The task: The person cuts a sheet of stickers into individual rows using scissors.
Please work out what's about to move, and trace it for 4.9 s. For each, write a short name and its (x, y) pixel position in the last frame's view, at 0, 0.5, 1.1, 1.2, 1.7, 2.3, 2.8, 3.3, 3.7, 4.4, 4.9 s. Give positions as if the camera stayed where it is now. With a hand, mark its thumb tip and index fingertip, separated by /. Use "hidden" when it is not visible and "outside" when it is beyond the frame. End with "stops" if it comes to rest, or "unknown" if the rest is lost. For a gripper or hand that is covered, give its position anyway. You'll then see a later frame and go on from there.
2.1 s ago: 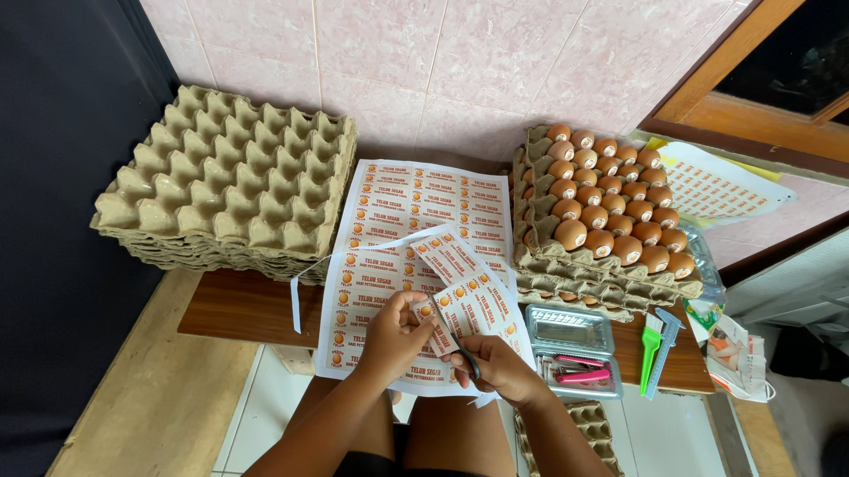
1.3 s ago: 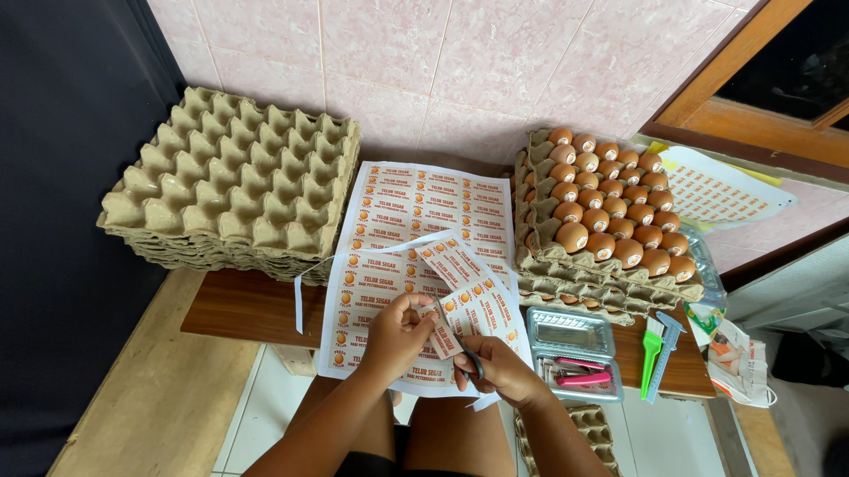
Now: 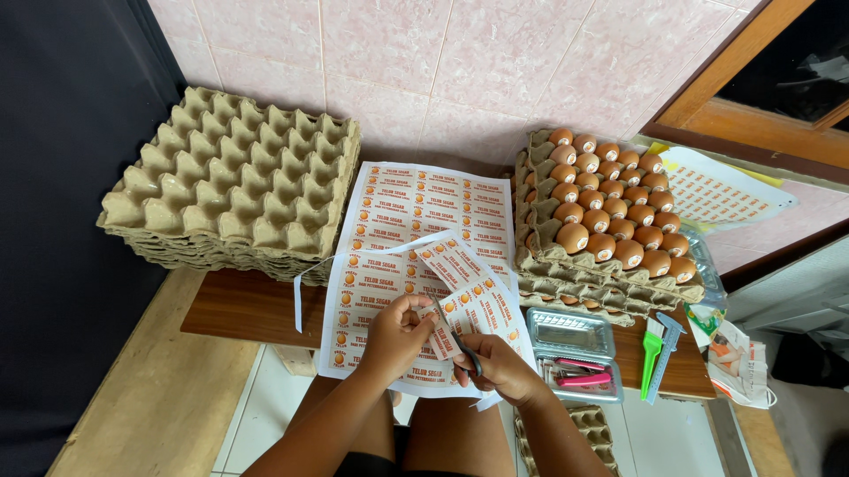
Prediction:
right hand: (452, 356)/(460, 372) (453, 358)/(457, 371) (448, 350)/(458, 374) (450, 351)/(458, 375) (448, 347)/(454, 368) (449, 350)/(457, 373) (448, 346)/(455, 368) (447, 348)/(455, 371) (451, 342)/(449, 361) stops

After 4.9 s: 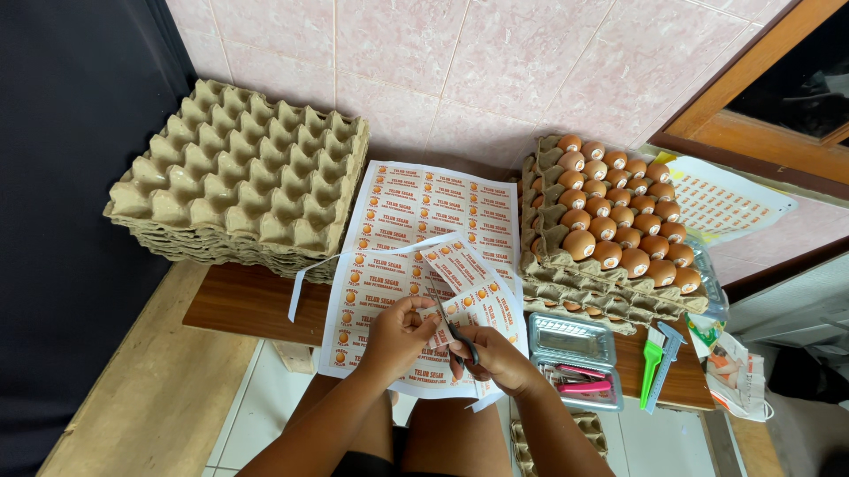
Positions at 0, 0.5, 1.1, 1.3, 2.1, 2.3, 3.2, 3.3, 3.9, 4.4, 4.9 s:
black and pink scissors: (456, 338) (456, 338) (454, 336) (454, 335) (446, 313) (442, 297) (429, 293) (431, 289) (440, 281) (448, 281) (448, 281)
single cut sticker label: hidden hidden hidden hidden (431, 312) (425, 297) (410, 290) (406, 287) (419, 283) (463, 307) (525, 329)
left hand: (438, 319)/(436, 307) (438, 320)/(436, 308) (437, 320)/(435, 308) (437, 318)/(434, 308) (429, 301)/(424, 287) (423, 284)/(419, 270) (402, 275)/(400, 261) (396, 276)/(393, 263) (405, 281)/(399, 258) (450, 300)/(446, 280) (531, 352)/(533, 319)
right hand: (450, 343)/(456, 366) (450, 342)/(452, 362) (448, 343)/(453, 366) (448, 342)/(451, 361) (438, 322)/(443, 340) (429, 301)/(434, 319) (422, 307)/(420, 305) (426, 302)/(424, 293) (455, 285)/(452, 268) (469, 301)/(470, 296) (534, 330)/(535, 333)

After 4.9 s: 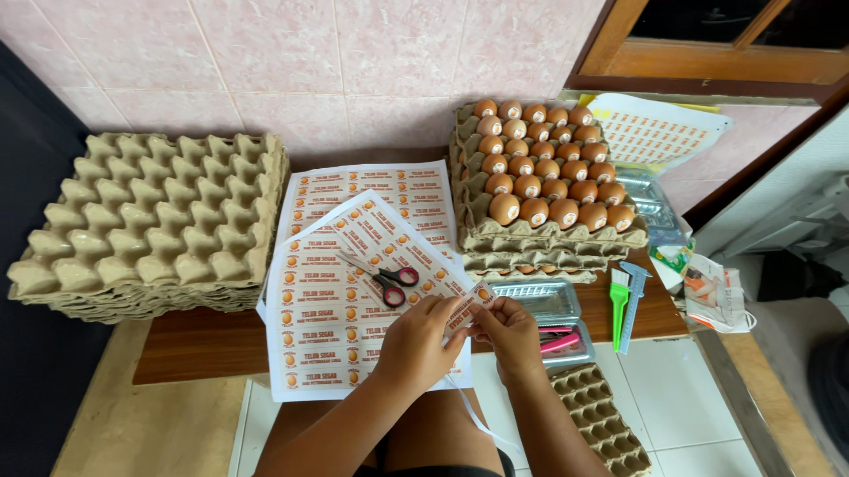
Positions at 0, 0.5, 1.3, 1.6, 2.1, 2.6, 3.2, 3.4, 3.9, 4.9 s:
black and pink scissors: (382, 278) (382, 278) (382, 278) (382, 278) (382, 278) (382, 278) (382, 278) (382, 278) (384, 280) (445, 279)
partly cut sticker sheet: (358, 299) (358, 299) (358, 299) (358, 299) (358, 299) (358, 299) (358, 299) (358, 299) (358, 299) (377, 296)
single cut sticker label: (467, 309) (530, 333) (529, 349) (527, 349) (537, 349) (531, 353) (522, 351) stops
pink stapler: (557, 339) (557, 339) (544, 350) (540, 348) (553, 345) stops
left hand: (464, 332)/(460, 298) (508, 349)/(512, 339) (508, 359)/(505, 361) (508, 354)/(504, 359) (526, 353)/(517, 359) (512, 363)/(517, 358) (514, 362)/(512, 340) (415, 334)/(413, 318) (363, 309)/(363, 304) (383, 284)/(375, 287)
right hand: (472, 308)/(476, 310) (549, 349)/(549, 339) (553, 361)/(544, 346) (549, 358)/(540, 344) (555, 355)/(547, 338) (545, 359)/(538, 344) (545, 354)/(546, 349) (524, 334)/(529, 321) (397, 297)/(404, 278) (450, 286)/(438, 286)

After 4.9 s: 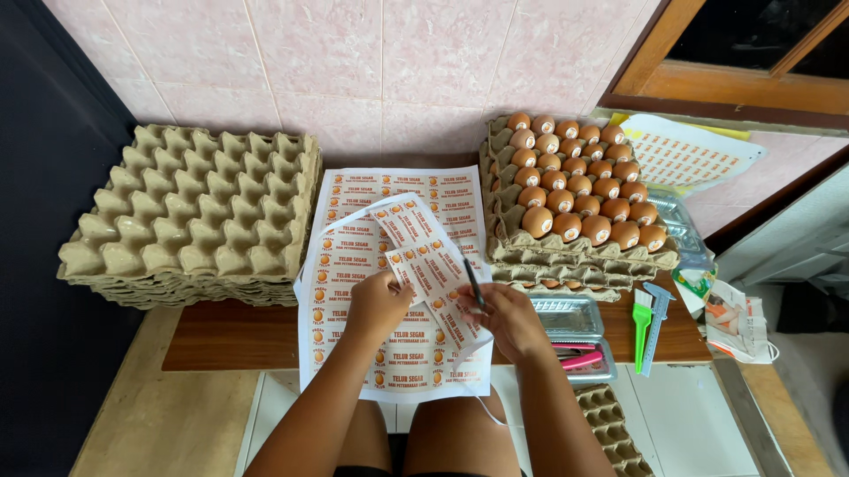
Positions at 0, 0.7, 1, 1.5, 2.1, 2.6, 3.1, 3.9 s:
black and pink scissors: (474, 285) (487, 330) (481, 331) (432, 297) (421, 284) (441, 350) (431, 375) (428, 355)
left hand: (413, 288)/(404, 290) (393, 298)/(393, 283) (387, 299)/(388, 286) (377, 299)/(359, 271) (379, 304)/(365, 283) (384, 298)/(379, 278) (390, 300)/(386, 286) (400, 308)/(396, 290)
right hand: (481, 292)/(467, 292) (467, 353)/(466, 346) (455, 352)/(463, 346) (433, 317)/(442, 306) (424, 307)/(425, 272) (437, 374)/(434, 346) (436, 398)/(412, 377) (429, 367)/(411, 361)

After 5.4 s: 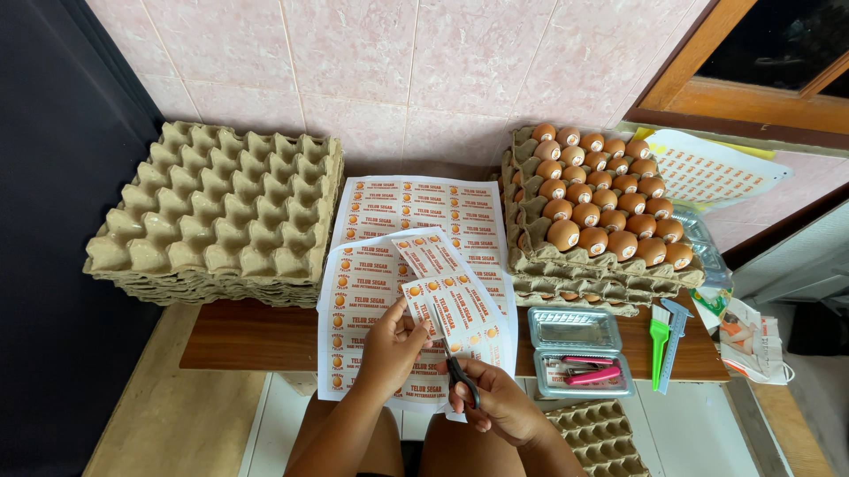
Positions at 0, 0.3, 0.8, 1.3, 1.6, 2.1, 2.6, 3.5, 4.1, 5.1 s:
left hand: (429, 323)/(426, 300) (428, 323)/(425, 300) (429, 324)/(426, 302) (430, 329)/(421, 300) (429, 328)/(422, 299) (429, 328)/(422, 299) (429, 331)/(412, 300) (430, 331)/(408, 286) stops

